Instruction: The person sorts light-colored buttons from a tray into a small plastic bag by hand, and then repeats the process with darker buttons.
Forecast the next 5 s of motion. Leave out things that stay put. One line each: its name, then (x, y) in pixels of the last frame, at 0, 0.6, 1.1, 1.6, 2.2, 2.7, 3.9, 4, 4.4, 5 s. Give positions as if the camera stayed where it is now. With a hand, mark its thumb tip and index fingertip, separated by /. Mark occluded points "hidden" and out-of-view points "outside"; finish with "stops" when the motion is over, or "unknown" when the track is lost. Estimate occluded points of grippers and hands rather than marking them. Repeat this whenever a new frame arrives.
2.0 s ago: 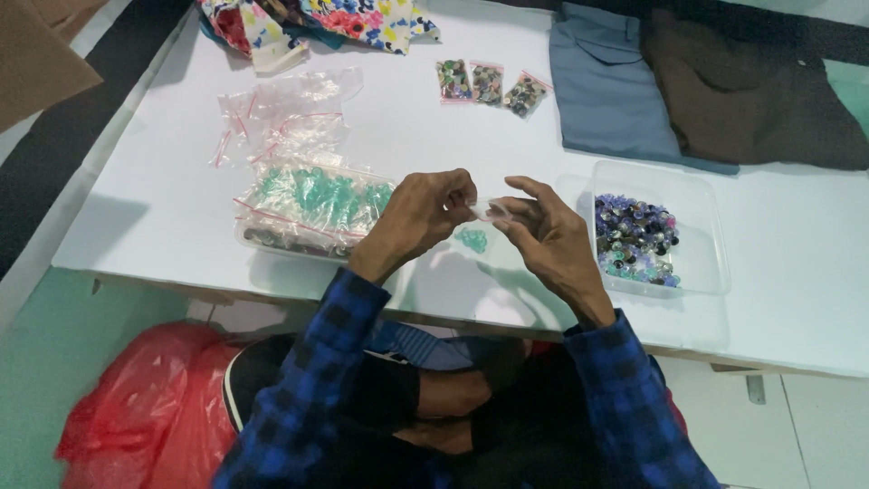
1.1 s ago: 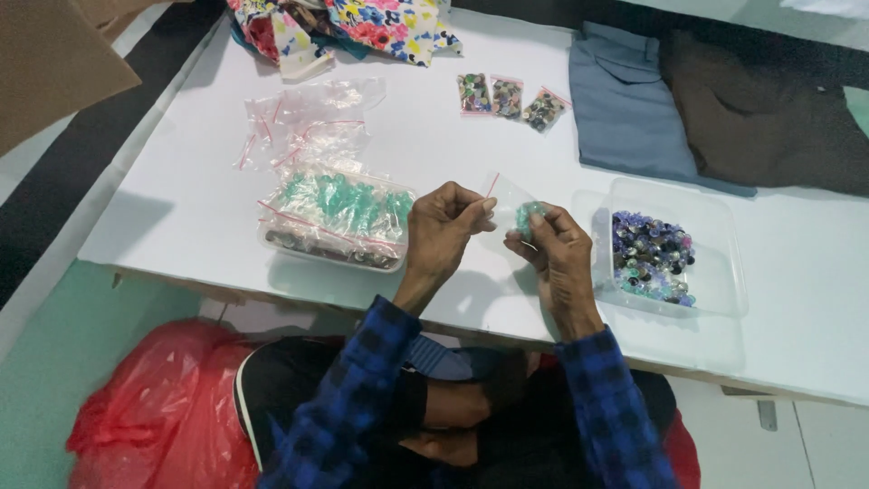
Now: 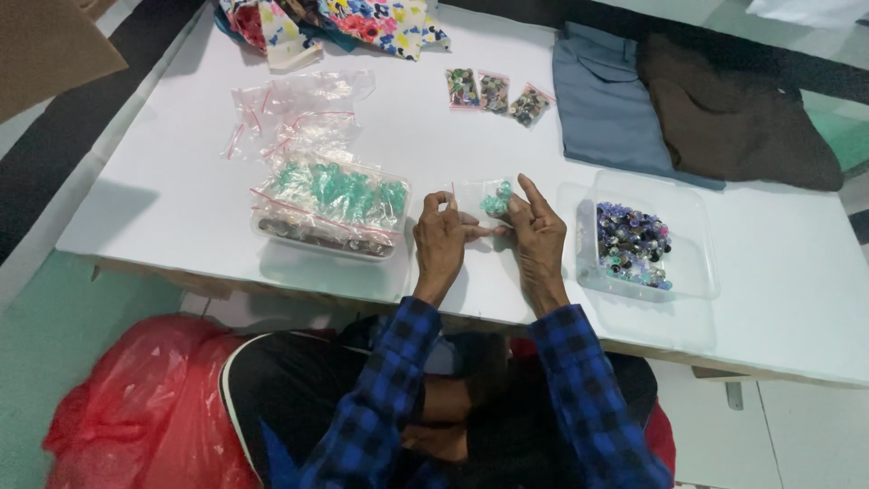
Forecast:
small zip bag of mint-green buttons: (485, 201) (482, 201) (490, 206) (493, 210) (488, 214) (486, 217) (487, 221) (491, 220) (490, 225) (454, 194)
left hand: (451, 202)/(454, 197) (449, 206)/(449, 196) (456, 205)/(452, 196) (461, 202)/(457, 196) (465, 209)/(461, 199) (460, 213)/(452, 184) (469, 216)/(469, 209) (469, 216)/(469, 209) (484, 227)/(471, 219) (442, 219)/(443, 212)
right hand: (513, 203)/(524, 177) (507, 208)/(519, 178) (514, 216)/(524, 191) (515, 225)/(521, 201) (511, 218)/(521, 199) (507, 224)/(517, 197) (505, 228)/(514, 200) (507, 226)/(515, 199) (507, 224)/(519, 199) (474, 190)/(489, 153)

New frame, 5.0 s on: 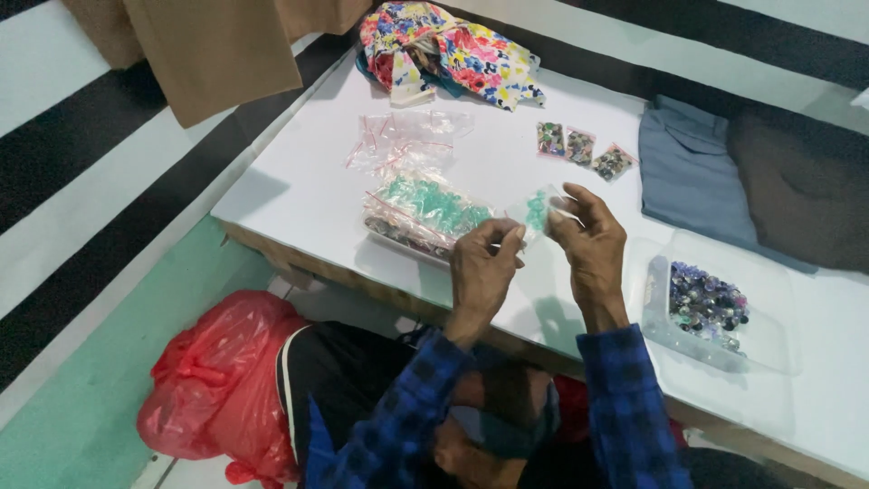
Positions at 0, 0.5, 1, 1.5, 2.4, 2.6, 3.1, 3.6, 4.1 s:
small zip bag of mint-green buttons: (534, 213) (469, 201) (461, 206) (465, 202) (464, 204) (463, 201) (451, 200) stops
left hand: (521, 230)/(521, 226) (454, 219)/(443, 201) (461, 225)/(445, 213) (471, 209)/(456, 177) (469, 218)/(443, 183) (470, 220)/(440, 184) (447, 198)/(429, 167) (432, 193)/(413, 172) (433, 194)/(414, 173)
right hand: (552, 214)/(569, 185) (486, 194)/(498, 163) (475, 193)/(486, 168) (482, 193)/(485, 166) (486, 198)/(482, 174) (491, 200)/(479, 175) (454, 213)/(469, 190) (446, 223)/(466, 187) (449, 223)/(468, 183)

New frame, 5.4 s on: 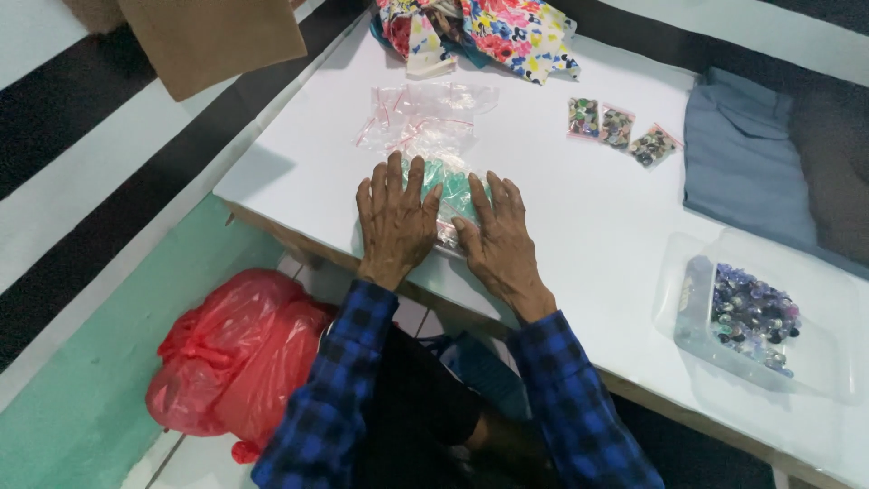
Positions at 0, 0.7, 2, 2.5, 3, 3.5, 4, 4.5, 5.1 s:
left hand: (440, 187)/(419, 162) (442, 188)/(424, 164) (455, 204)/(436, 167) (457, 209)/(442, 171) (464, 210)/(446, 166) (591, 248)/(594, 221) (726, 291)/(732, 290) (727, 291)/(739, 284) (738, 292)/(746, 284)
right hand: (456, 220)/(470, 177) (455, 219)/(470, 178) (460, 223)/(461, 182) (457, 226)/(464, 181) (466, 227)/(471, 176) (626, 232)/(639, 202) (765, 315)/(752, 298) (765, 302)/(755, 288) (791, 295)/(779, 280)

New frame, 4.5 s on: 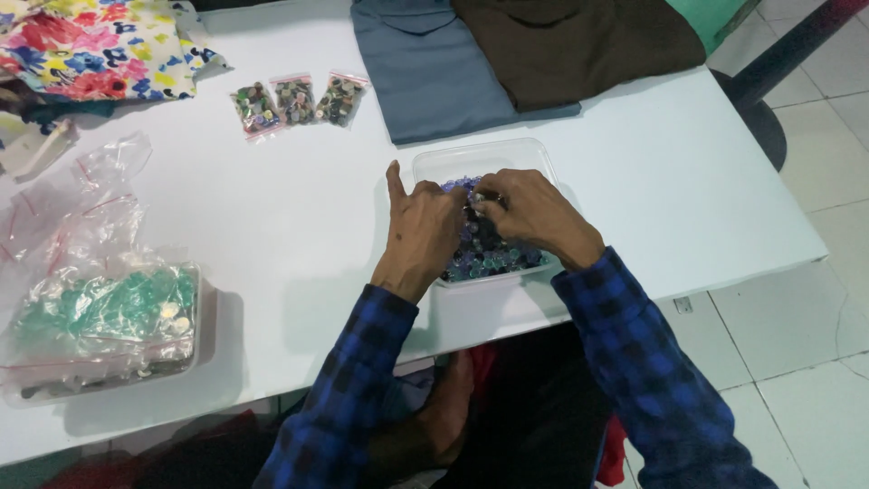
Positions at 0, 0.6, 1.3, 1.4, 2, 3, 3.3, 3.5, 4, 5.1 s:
left hand: (450, 215)/(458, 200) (461, 209)/(464, 197) (456, 216)/(474, 201) (459, 214)/(477, 196) (457, 221)/(460, 234) (453, 218)/(466, 218) (455, 218)/(476, 202) (454, 219)/(479, 204) (457, 218)/(469, 218) (455, 217)/(472, 210)
right hand: (481, 207)/(474, 195) (488, 193)/(475, 183) (487, 201)/(478, 189) (488, 201)/(475, 188) (506, 226)/(496, 218) (507, 226)/(500, 215) (507, 207)/(497, 196) (504, 214)/(495, 204) (507, 231)/(498, 222) (522, 219)/(523, 218)

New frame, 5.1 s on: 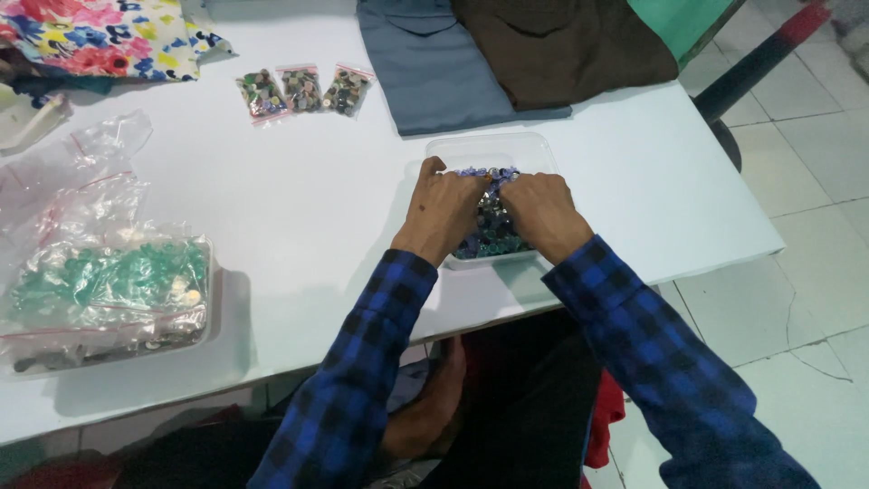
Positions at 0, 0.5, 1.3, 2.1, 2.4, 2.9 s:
left hand: (463, 202)/(479, 197) (468, 199)/(480, 192) (472, 204)/(481, 191) (482, 202)/(490, 185) (463, 204)/(454, 189) (330, 273)/(324, 264)
right hand: (522, 208)/(523, 208) (519, 192)/(508, 179) (509, 211)/(501, 208) (505, 197)/(492, 185) (469, 189)/(473, 174) (342, 266)/(351, 259)

